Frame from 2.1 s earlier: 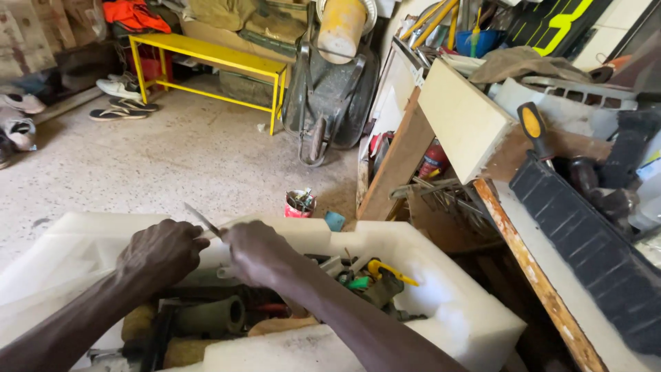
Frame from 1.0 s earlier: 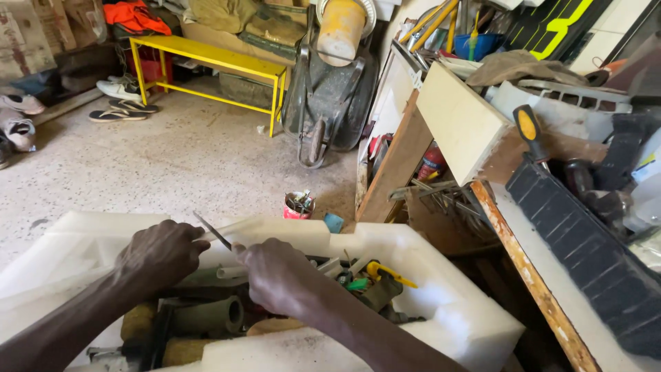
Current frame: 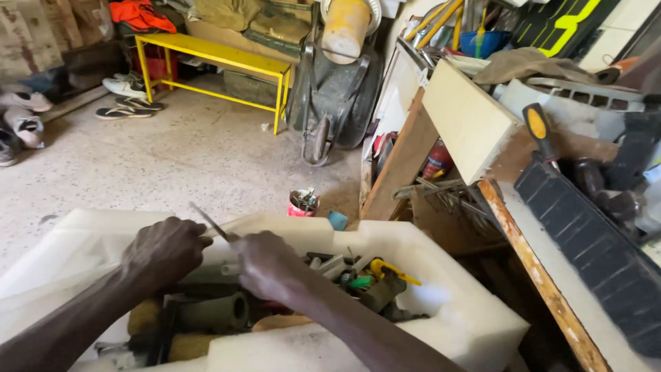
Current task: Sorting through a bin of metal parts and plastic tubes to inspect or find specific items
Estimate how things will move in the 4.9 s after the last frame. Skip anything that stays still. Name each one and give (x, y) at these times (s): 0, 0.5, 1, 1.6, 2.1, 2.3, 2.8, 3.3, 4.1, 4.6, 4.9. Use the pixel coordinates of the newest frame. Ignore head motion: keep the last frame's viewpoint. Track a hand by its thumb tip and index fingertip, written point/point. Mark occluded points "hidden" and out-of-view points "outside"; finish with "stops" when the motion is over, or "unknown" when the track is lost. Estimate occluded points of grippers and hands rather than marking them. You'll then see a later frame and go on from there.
left hand: (207, 242)/(198, 249) (209, 242)/(202, 249) (201, 243)/(196, 253) (204, 241)/(199, 248) (203, 243)/(189, 251) (206, 242)/(195, 254) (204, 242)/(190, 249) (206, 243)/(204, 245) (205, 242)/(188, 251) (209, 260)/(217, 255) (211, 252)/(214, 249)
right hand: (251, 264)/(238, 257) (270, 265)/(236, 237) (237, 264)/(244, 265) (253, 267)/(253, 260) (269, 254)/(237, 236) (266, 268)/(239, 251) (273, 258)/(239, 243) (264, 278)/(260, 265) (249, 252)/(234, 253) (236, 264)/(236, 262) (241, 256)/(239, 254)

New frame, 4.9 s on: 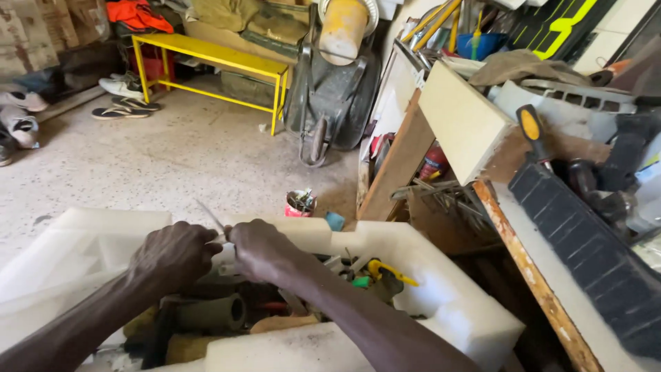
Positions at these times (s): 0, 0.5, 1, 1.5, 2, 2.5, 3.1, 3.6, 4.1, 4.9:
hacksaw blade: (220, 227) (223, 231) (232, 243) (221, 234) (223, 239) (214, 233) (222, 237) (255, 202) (236, 177) (251, 155)
long translucent white plastic tube: (119, 276) (116, 273) (116, 272) (116, 270) (112, 266) (111, 267) (114, 268) (114, 265) (118, 239) (121, 232)
left hand: (210, 251)/(213, 248) (205, 246)/(208, 245) (209, 245)/(193, 251) (208, 242)/(192, 253) (200, 241)/(188, 250) (197, 249)/(188, 248) (202, 245)/(194, 250) (203, 241)/(208, 236) (232, 240)/(216, 236) (231, 226)/(214, 225)
right hand: (240, 255)/(238, 253) (246, 268)/(248, 268) (277, 275)/(242, 249) (253, 258)/(239, 259) (270, 271)/(237, 243) (245, 259)/(231, 261) (256, 266)/(227, 251) (264, 227)/(260, 213) (252, 202)/(256, 216) (265, 192)/(271, 189)

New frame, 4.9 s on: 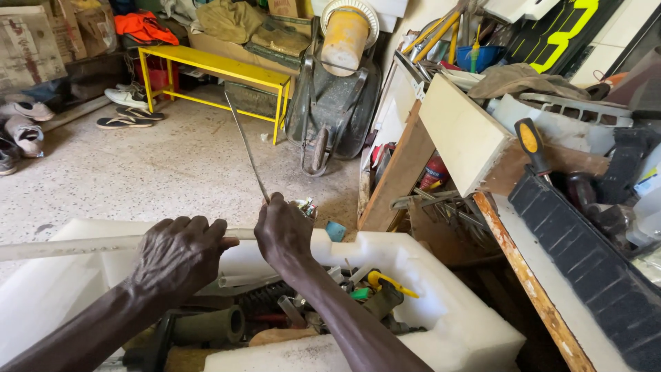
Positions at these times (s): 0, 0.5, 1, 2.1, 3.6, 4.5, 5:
hacksaw blade: (254, 167) (280, 181) (238, 244) (230, 244) (253, 269) (226, 237) (221, 235)
long translucent white plastic tube: (124, 244) (129, 273) stops
left hand: (233, 238)/(217, 237) (225, 251)/(206, 255) (220, 254)/(219, 253) (219, 251)/(209, 257) (219, 254)/(214, 249) (216, 259)/(210, 258) (214, 264)/(206, 265)
right hand: (267, 203)/(273, 200) (280, 204)/(285, 200) (246, 257)/(251, 271) (262, 270)/(246, 263) (268, 281)/(255, 259) (233, 254)/(231, 252) (226, 244)/(220, 246)

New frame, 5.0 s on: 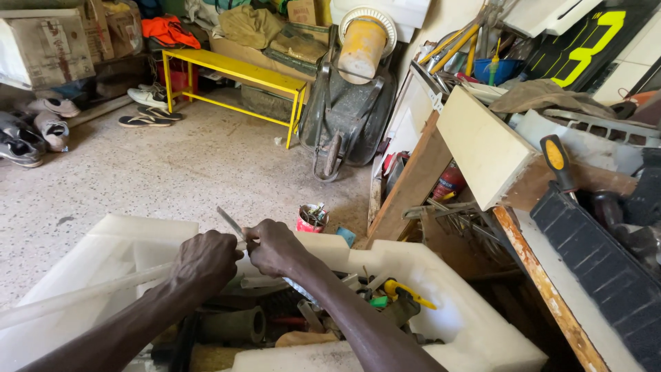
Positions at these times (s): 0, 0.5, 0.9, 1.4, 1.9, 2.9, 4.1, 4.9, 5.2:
hacksaw blade: (244, 236) (236, 234) (265, 260) (285, 273) (243, 237) (306, 252) (248, 243) (249, 245) (254, 244)
left hand: (234, 264)/(227, 265) (236, 264)/(230, 264) (236, 254)/(227, 259) (240, 253)/(225, 263) (230, 262)/(222, 262) (231, 251)/(225, 256) (237, 254)/(227, 260) (232, 256)/(226, 262) (225, 256)/(226, 260)
right hand: (249, 244)/(242, 247) (250, 254)/(252, 256) (297, 284)/(270, 261) (290, 288)/(285, 261) (256, 254)/(247, 252) (307, 262)/(301, 230) (253, 254)/(245, 244) (261, 263)/(265, 272) (263, 254)/(251, 249)

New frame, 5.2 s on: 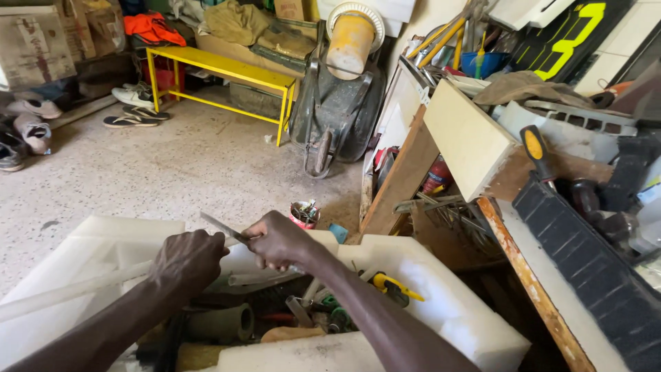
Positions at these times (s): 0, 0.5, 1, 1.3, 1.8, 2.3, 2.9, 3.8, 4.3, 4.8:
hacksaw blade: (243, 240) (237, 236) (229, 241) (253, 269) (249, 247) (226, 230) (231, 243) (275, 200) (253, 207) (217, 193)
long translucent white plastic tube: (139, 270) (137, 273) (131, 275) (133, 279) (139, 271) (136, 275) (135, 275) (144, 273) (137, 267) (123, 264)
left hand: (214, 252)/(215, 257) (220, 256)/(213, 257) (215, 249)/(207, 261) (223, 252)/(209, 260) (225, 251)/(209, 261) (220, 257)/(210, 263) (220, 244)/(205, 258) (227, 253)/(210, 259) (216, 246)/(217, 256) (217, 227)/(225, 230)
right hand: (252, 249)/(240, 245) (243, 247)/(231, 239) (241, 255)/(238, 260) (282, 295)/(259, 270) (260, 263)/(247, 240) (237, 248)/(228, 248) (245, 265)/(248, 269) (268, 218)/(279, 233) (258, 221)/(265, 237) (251, 228)/(249, 218)

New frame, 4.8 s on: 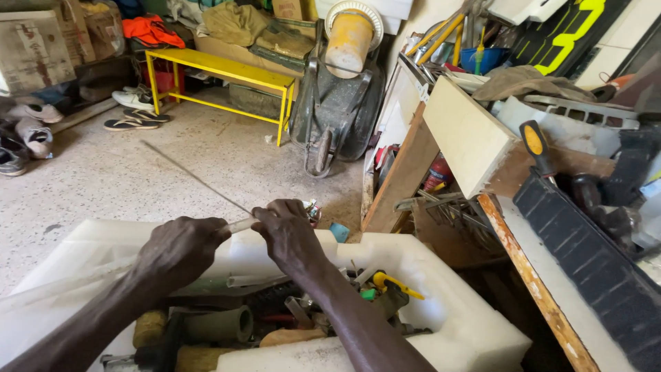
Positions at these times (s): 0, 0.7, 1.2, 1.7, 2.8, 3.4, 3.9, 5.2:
hacksaw blade: (219, 193) (208, 206) (210, 205) (267, 199) (250, 221) (237, 231) (259, 208) (317, 237)
long translucent white plastic tube: (126, 266) (132, 262) (134, 263) (137, 269) (138, 265) (86, 269) (164, 250) (213, 244)
left hand: (219, 227)/(228, 230) (225, 234)/(223, 232) (226, 228)/(220, 235) (226, 242)/(223, 234) (215, 244)/(210, 234) (176, 250)/(167, 246) (244, 224)/(241, 228) (299, 230)/(286, 235)
right hand: (254, 228)/(251, 217) (251, 231)/(254, 226) (249, 235)/(254, 233) (270, 215)/(268, 219) (265, 243)/(255, 231) (256, 248)/(248, 238) (272, 235)/(269, 223) (330, 259)/(323, 252)

